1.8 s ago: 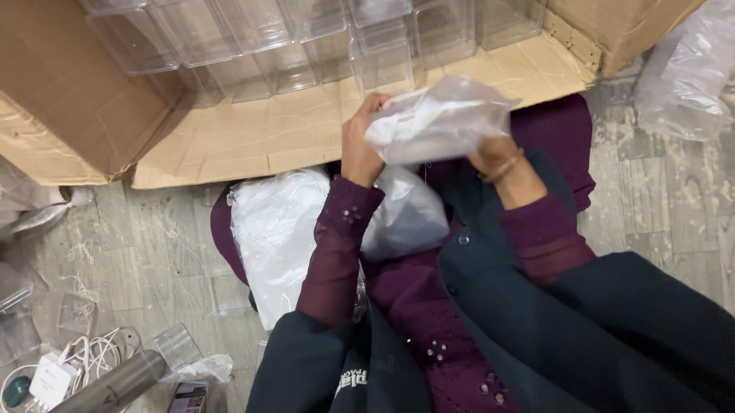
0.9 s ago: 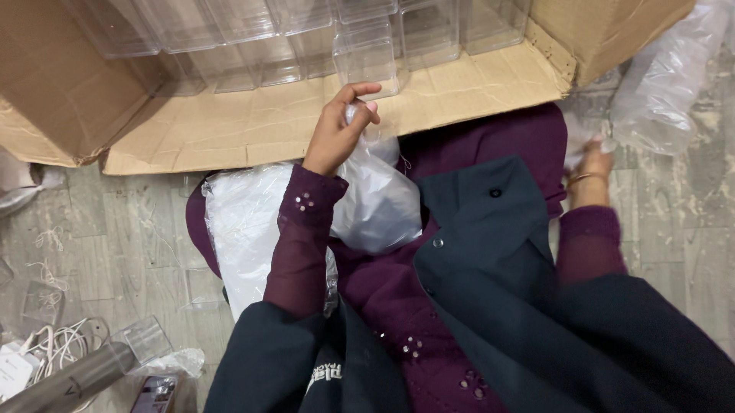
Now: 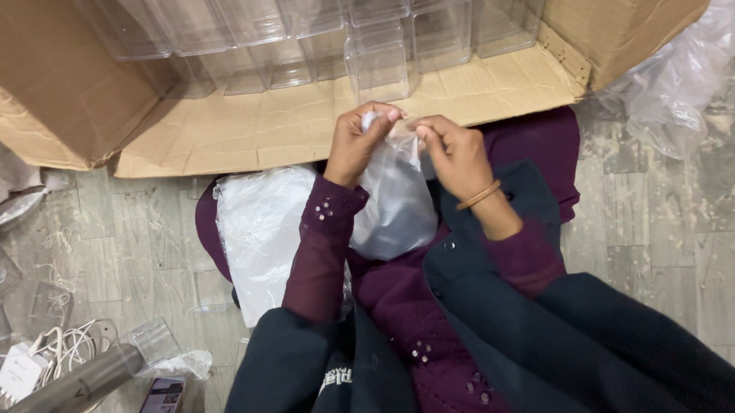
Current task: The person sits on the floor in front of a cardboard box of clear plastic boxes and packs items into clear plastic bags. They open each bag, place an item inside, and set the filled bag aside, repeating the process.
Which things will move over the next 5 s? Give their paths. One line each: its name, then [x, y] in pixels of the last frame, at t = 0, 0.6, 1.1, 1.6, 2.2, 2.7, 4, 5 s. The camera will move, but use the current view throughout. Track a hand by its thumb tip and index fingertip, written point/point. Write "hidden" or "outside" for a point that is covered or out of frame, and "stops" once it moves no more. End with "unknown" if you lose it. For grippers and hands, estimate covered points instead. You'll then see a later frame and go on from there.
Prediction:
bunch of clear plastic bags: [390, 201] [365, 187] [387, 210] [377, 223] [393, 205] [394, 210] [375, 161] [356, 145]
clear plastic bag: hidden [402, 117] [418, 153] [426, 198] [655, 164] hidden hidden hidden
left hand: [393, 115]/[401, 116] [351, 76]/[344, 79] [372, 120]/[381, 117] [425, 93]/[426, 92] [407, 118]/[408, 121] [407, 123]/[408, 125] [340, 90]/[329, 65] [315, 47]/[294, 6]
right hand: [424, 128]/[418, 126] [424, 55]/[417, 52] [454, 109]/[451, 104] [454, 154]/[427, 149] [712, 182]/[695, 176] [662, 42]/[659, 43] [500, 24]/[495, 13] outside

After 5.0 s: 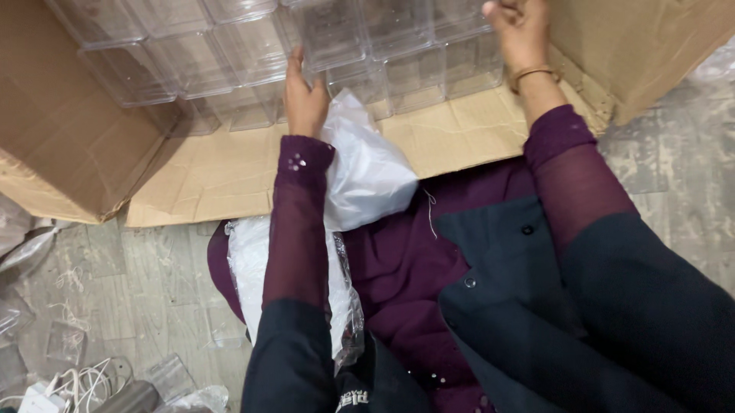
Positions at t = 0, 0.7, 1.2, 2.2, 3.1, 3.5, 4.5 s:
bunch of clear plastic bags: [364, 166] [370, 208] [349, 168] [328, 203] [368, 202] [364, 196] [364, 191]
row of clear plastic boxes: [396, 25] [422, 83] [411, 84] stops
row of clear plastic boxes: hidden [391, 24] [391, 24] [368, 56] [427, 99] [420, 95] [417, 98]
left hand: [318, 71]/[296, 32] [333, 134]/[331, 111] [287, 86]/[272, 54] [269, 126]/[260, 91] [352, 133]/[332, 109] [349, 126]/[334, 104] [346, 125]/[329, 97]
right hand: outside [506, 73]/[518, 52] [521, 11]/outside [464, 46]/outside [490, 102]/[498, 50] [484, 95]/[488, 61] [480, 92]/[488, 61]

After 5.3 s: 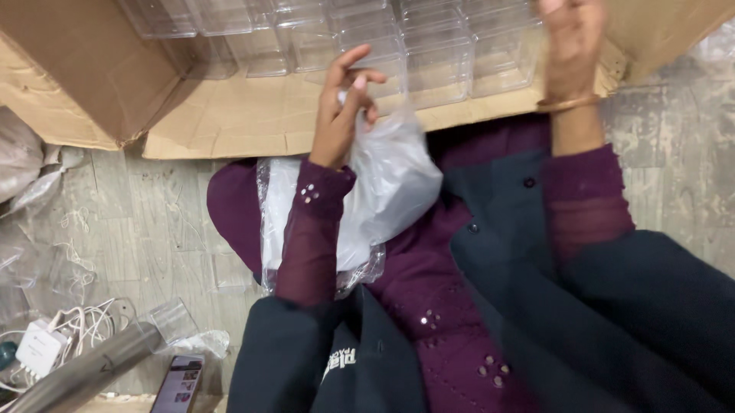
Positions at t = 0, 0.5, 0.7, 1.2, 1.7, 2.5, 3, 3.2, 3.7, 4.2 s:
bunch of clear plastic bags: [390, 174] [415, 166] [421, 169] [417, 175] [445, 176] [442, 175] [433, 176] [435, 169] [440, 161] [434, 168]
clear plastic bag: hidden hidden hidden [479, 102] [500, 116] [595, 147] [616, 105] hidden hidden hidden
left hand: [363, 81]/[362, 50] [401, 102]/[406, 88] [408, 96]/[413, 102] [440, 75]/[428, 85] [458, 84]/[465, 72] [496, 85]/[492, 86] [464, 87]/[472, 84] [451, 75]/[471, 79] [451, 99]/[459, 89] [444, 100]/[445, 110]
right hand: [542, 5]/[536, 3] [429, 106]/[429, 100] [443, 100]/[444, 97] [550, 65]/[547, 64] [559, 77]/[556, 64] [640, 103]/[612, 104] [670, 79]/[658, 77] [697, 82]/[709, 69] [471, 113]/[472, 106] [484, 97]/[477, 94]

